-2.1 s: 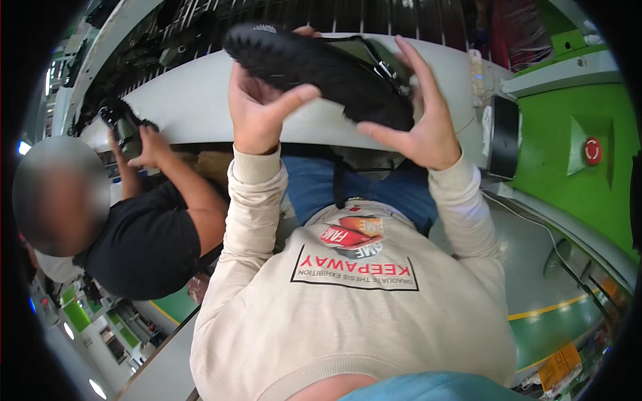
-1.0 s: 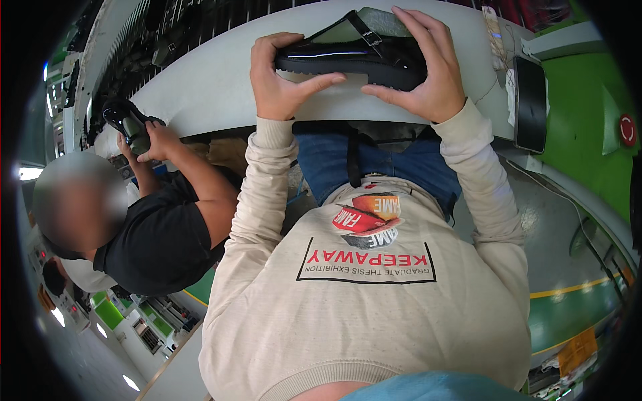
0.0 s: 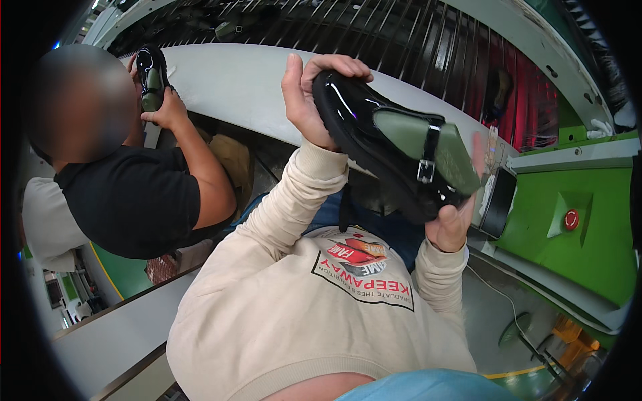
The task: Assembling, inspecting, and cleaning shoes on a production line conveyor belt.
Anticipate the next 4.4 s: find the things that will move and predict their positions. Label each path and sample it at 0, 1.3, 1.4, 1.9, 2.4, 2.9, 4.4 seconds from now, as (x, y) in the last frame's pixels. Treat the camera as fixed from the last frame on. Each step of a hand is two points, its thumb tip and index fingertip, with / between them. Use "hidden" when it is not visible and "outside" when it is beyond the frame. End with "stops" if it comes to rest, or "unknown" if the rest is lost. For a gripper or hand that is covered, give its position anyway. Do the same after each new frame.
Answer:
black patent buckle shoe on green last: (393, 145) (413, 137) (419, 114) hidden outside stops
black rubber sole: hidden (578, 31) (578, 31) (578, 31) (578, 31) (561, 16) (449, 111)
left hand: (282, 60)/(344, 68) (432, 90)/(433, 32) (422, 73)/outside (394, 143)/(395, 126) (387, 144)/(386, 131) (387, 141)/(386, 128) (443, 110)/(446, 90)
right hand: (444, 211)/(465, 136) (385, 198)/(445, 199) (396, 190)/(461, 190) unknown

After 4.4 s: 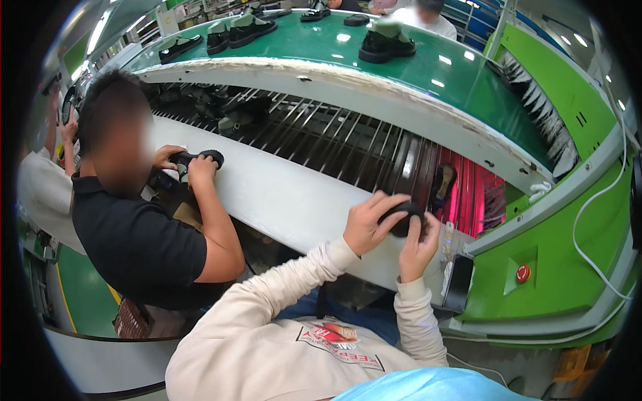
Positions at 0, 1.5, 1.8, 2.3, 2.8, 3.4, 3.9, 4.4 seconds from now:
black rubber sole: (401, 216) (369, 213) (369, 213) (349, 217) (356, 212) (361, 213) (355, 218) (355, 222)
black patent shoe upper on green last: (442, 186) (394, 202) (393, 219) (400, 216) (419, 224) (405, 237) (402, 234) (397, 238)
left hand: (401, 215)/(403, 199) (385, 163)/(378, 140) (415, 197)/(408, 176) (379, 164)/(371, 157) (377, 163)/(374, 158) (375, 174)/(382, 160) (349, 148)/(365, 162) (338, 143)/(361, 160)
right hand: (414, 217)/(418, 212) (427, 216)/(408, 201) (415, 246)/(421, 220) (383, 248)/(408, 229) (397, 251)/(413, 239) (373, 277)/(409, 251) (384, 261)/(403, 245) (380, 262)/(400, 245)

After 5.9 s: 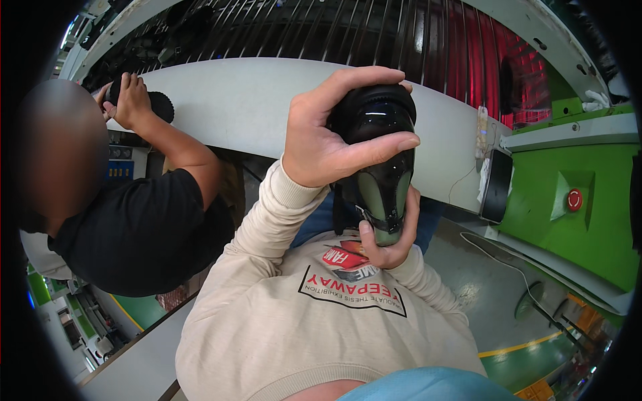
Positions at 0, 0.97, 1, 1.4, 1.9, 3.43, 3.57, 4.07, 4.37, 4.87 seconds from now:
black rubber sole: (343, 190) (342, 198) (341, 199) (343, 201) (353, 193) (358, 164) (355, 163) (358, 136) (360, 156) (363, 147)
black patent shoe upper on green last: (379, 168) (379, 173) (379, 173) (380, 174) (399, 168) (403, 153) (399, 153) (395, 148) (397, 150) (402, 156)
left hand: (407, 144)/(395, 73) (407, 141)/(395, 76) (406, 142)/(395, 76) (405, 136)/(400, 77) (424, 131)/(417, 66) (380, 130)/(370, 84) (373, 130)/(367, 85) (385, 139)/(375, 89) (389, 125)/(376, 85) (362, 105)/(368, 87)
right hand: (367, 225)/(402, 178) (366, 227)/(403, 179) (366, 227)/(403, 179) (367, 228)/(403, 179) (381, 225)/(411, 174) (396, 219)/(398, 176) (396, 219)/(396, 176) (390, 214)/(392, 168) (390, 210)/(409, 160) (406, 207)/(397, 173)

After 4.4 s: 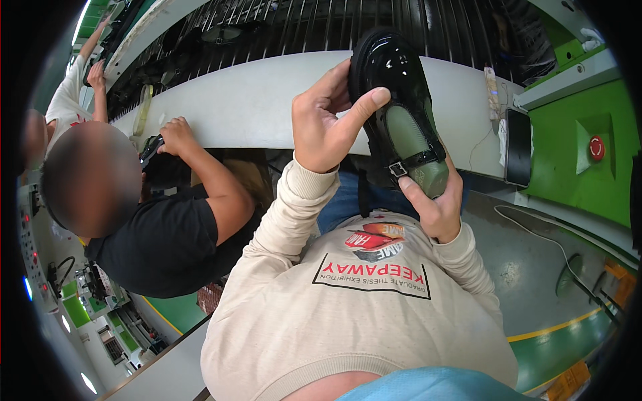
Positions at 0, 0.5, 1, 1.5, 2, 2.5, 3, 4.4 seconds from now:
black rubber sole: (367, 130) (370, 122) (361, 118) (354, 149) (366, 158) (387, 123) (417, 72) (440, 88)
black patent shoe upper on green last: (403, 118) (410, 124) (347, 161) (346, 200) (349, 193) (365, 163) (359, 91) (398, 103)
left hand: (387, 93)/(368, 59) (357, 80)/(362, 63) (287, 98)/(317, 94) (278, 129)/(339, 129) (279, 118)/(329, 118) (285, 104)/(332, 98) (375, 122)/(337, 65) (396, 147)/(364, 88)
right hand: (408, 182)/(420, 130) (424, 176)/(411, 144) (371, 218)/(386, 155) (354, 171)/(354, 139) (361, 158)/(362, 139) (405, 211)/(416, 155) (443, 69)/(400, 6) (446, 63)/(390, 55)

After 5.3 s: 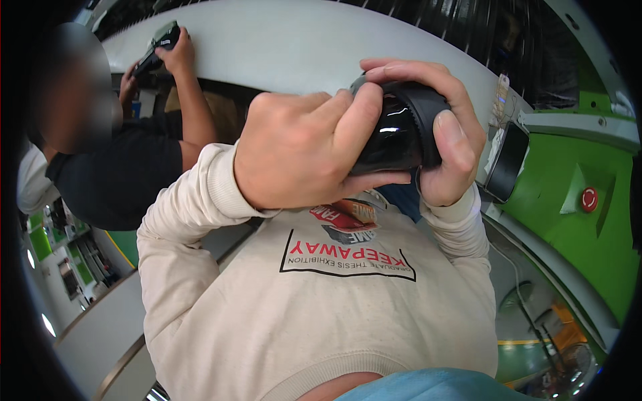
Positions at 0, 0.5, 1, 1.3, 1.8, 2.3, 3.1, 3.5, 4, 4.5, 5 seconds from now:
black rubber sole: (429, 120) (367, 117) (356, 113) (346, 117) (351, 112) (368, 94) (405, 61) (360, 86) (369, 85) (372, 88) (303, 33)
black patent shoe upper on green last: (389, 130) (359, 88) (349, 87) (350, 81) (351, 81) (370, 72) (350, 70) (372, 63) (380, 66) (385, 70) (381, 42)
left hand: (383, 172)/(376, 86) (320, 109)/(346, 92) (360, 130)/(327, 67) (359, 122)/(328, 62) (355, 116)/(340, 72) (373, 105)/(376, 28) (373, 100)/(379, 36) (326, 89)/(316, 28) (354, 88)/(337, 44) (355, 87)/(339, 47) (363, 122)/(357, 26)
right hand: (439, 111)/(391, 71) (395, 119)/(384, 77) (391, 119)/(374, 89) (365, 133)/(341, 104) (367, 128)/(351, 96) (401, 107)/(404, 79) (381, 146)/(448, 68) (393, 110)/(422, 42) (378, 119)/(443, 50) (386, 110)/(424, 58) (416, 97)/(420, 36)

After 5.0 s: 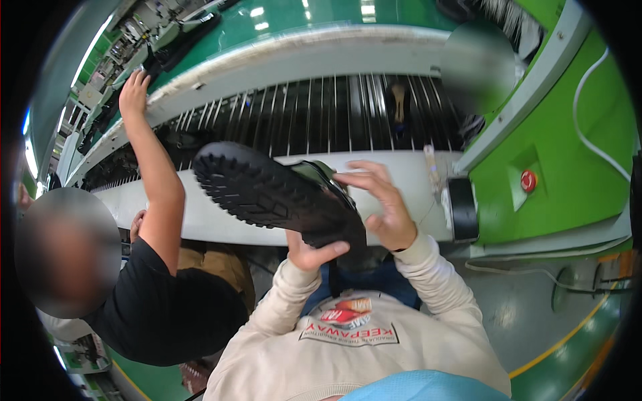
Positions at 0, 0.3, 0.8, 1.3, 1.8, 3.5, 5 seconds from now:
black rubber sole: (276, 200) (293, 197) (350, 208) (364, 221) (378, 233) (395, 239) (374, 235)
black patent shoe upper on green last: (326, 188) (333, 190) (342, 192) (358, 201) (371, 219) (386, 225) (369, 221)
tape-wrapped hand tool with thread: (432, 168) (432, 168) (424, 153) (384, 186) (385, 205) (406, 204) hidden
left hand: (336, 248)/(308, 181) (337, 236)/(305, 181) (325, 223)/(315, 173) (331, 230)/(350, 178) (392, 244)/(387, 191) (390, 242)/(373, 207) (397, 244)/(379, 217)
right hand: (358, 219)/(348, 171) (420, 159)/(435, 134) (427, 122)/(422, 123) (425, 110)/(395, 123) (428, 144)/(404, 160) (427, 132)/(418, 163) (449, 125)/(435, 148)

